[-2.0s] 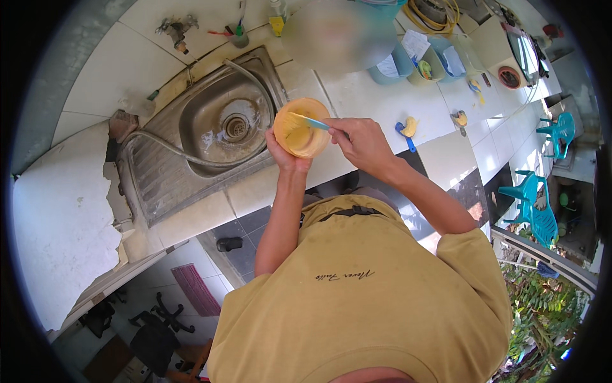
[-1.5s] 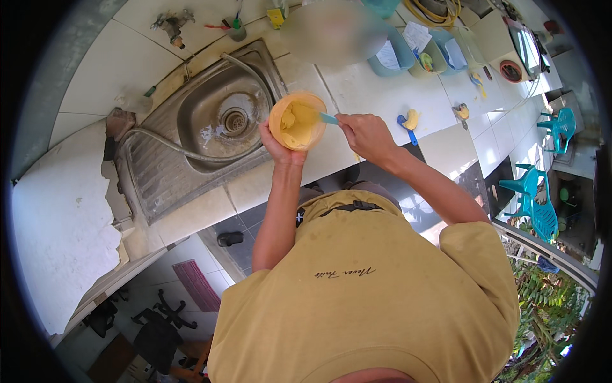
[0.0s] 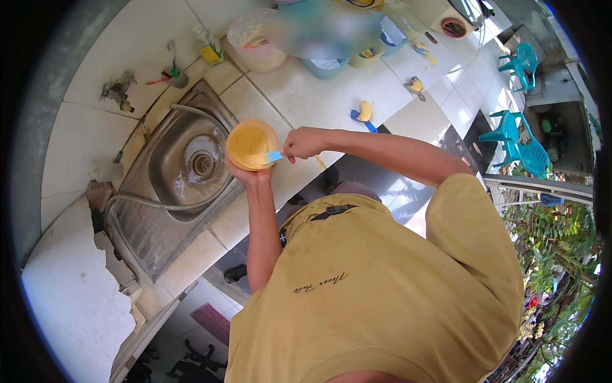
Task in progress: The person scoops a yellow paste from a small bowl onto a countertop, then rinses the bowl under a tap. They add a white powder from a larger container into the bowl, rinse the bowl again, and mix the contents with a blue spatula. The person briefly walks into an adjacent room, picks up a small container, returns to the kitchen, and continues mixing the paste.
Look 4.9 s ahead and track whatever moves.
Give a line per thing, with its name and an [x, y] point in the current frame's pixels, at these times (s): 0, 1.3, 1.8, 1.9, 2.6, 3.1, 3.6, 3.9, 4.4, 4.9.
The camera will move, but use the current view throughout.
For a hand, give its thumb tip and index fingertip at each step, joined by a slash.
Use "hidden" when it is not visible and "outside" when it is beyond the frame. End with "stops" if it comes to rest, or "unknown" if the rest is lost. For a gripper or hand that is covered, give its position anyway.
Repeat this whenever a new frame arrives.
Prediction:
small orange bowl of yellow paste: [252, 146] [256, 135] [251, 136] [247, 135] [241, 134] [237, 135] [240, 149] [233, 141] [235, 136] [229, 136]
light blue spatula: [274, 156] [274, 115] [267, 115] [273, 146] [268, 142] [261, 134] [255, 126] [249, 117] [252, 122] [259, 140]
left hand: [231, 151]/[238, 131] [233, 143]/[240, 123] [226, 148]/[232, 127] [225, 147]/[231, 126] [220, 146]/[225, 125] [216, 148]/[220, 126] [214, 155]/[226, 131] [211, 149]/[218, 127] [213, 148]/[221, 124] [209, 147]/[214, 125]
right hand: [284, 150]/[293, 153] [284, 122]/[296, 124] [276, 113]/[288, 110] [279, 129]/[293, 130] [276, 140]/[295, 141] [264, 128]/[283, 127] [258, 120]/[274, 114] [256, 118]/[272, 111] [259, 121]/[276, 114] [259, 125]/[273, 119]

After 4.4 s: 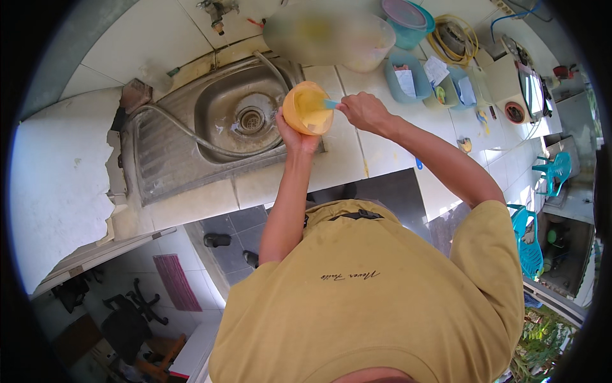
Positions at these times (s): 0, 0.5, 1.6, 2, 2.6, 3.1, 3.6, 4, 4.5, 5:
small orange bowl of yellow paste: [308, 108] [302, 105] [311, 109] [309, 111] [358, 112] [434, 126] [461, 149] [457, 148] [429, 195] [436, 209]
light blue spatula: [330, 104] [324, 124] [332, 111] [330, 114] [394, 134] [458, 160] [491, 165] [481, 164] [475, 144] [472, 146]
left hand: [283, 107]/[300, 91] [279, 105]/[294, 89] [285, 99]/[303, 88] [282, 100]/[305, 89] [344, 98]/[362, 98] [427, 116]/[439, 114] [452, 132]/[461, 132] [448, 140]/[453, 137] [423, 197]/[422, 186] [428, 213]/[429, 202]
right hand: [337, 107]/[353, 110] [332, 110]/[345, 113] [349, 116]/[348, 116] [347, 123]/[342, 115] [399, 155]/[398, 140] [467, 174]/[460, 170] [499, 173]/[498, 167] [489, 163]/[483, 159] [481, 149]/[477, 143] [479, 149]/[476, 145]

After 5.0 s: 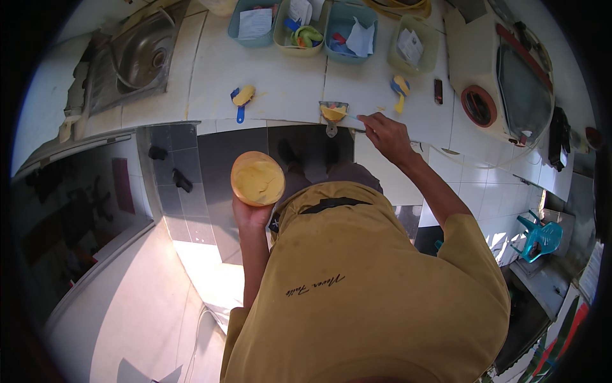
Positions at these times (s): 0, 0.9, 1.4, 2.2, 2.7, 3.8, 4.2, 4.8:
small orange bowl of yellow paste: [257, 178] [251, 184] [252, 190] stops
light blue spatula: [355, 118] [355, 112] [352, 109] [352, 108] [352, 104] [356, 109] [358, 115] [362, 115]
left hand: [236, 178]/[252, 166] [231, 185]/[247, 172] [232, 190]/[248, 177] [233, 191]/[246, 179] stops
right hand: [369, 128]/[361, 118] [372, 118]/[361, 109] [367, 114]/[358, 106] [369, 114]/[360, 107] [367, 109]/[358, 101] [375, 118]/[364, 111] [381, 123]/[369, 117] [379, 123]/[371, 116]

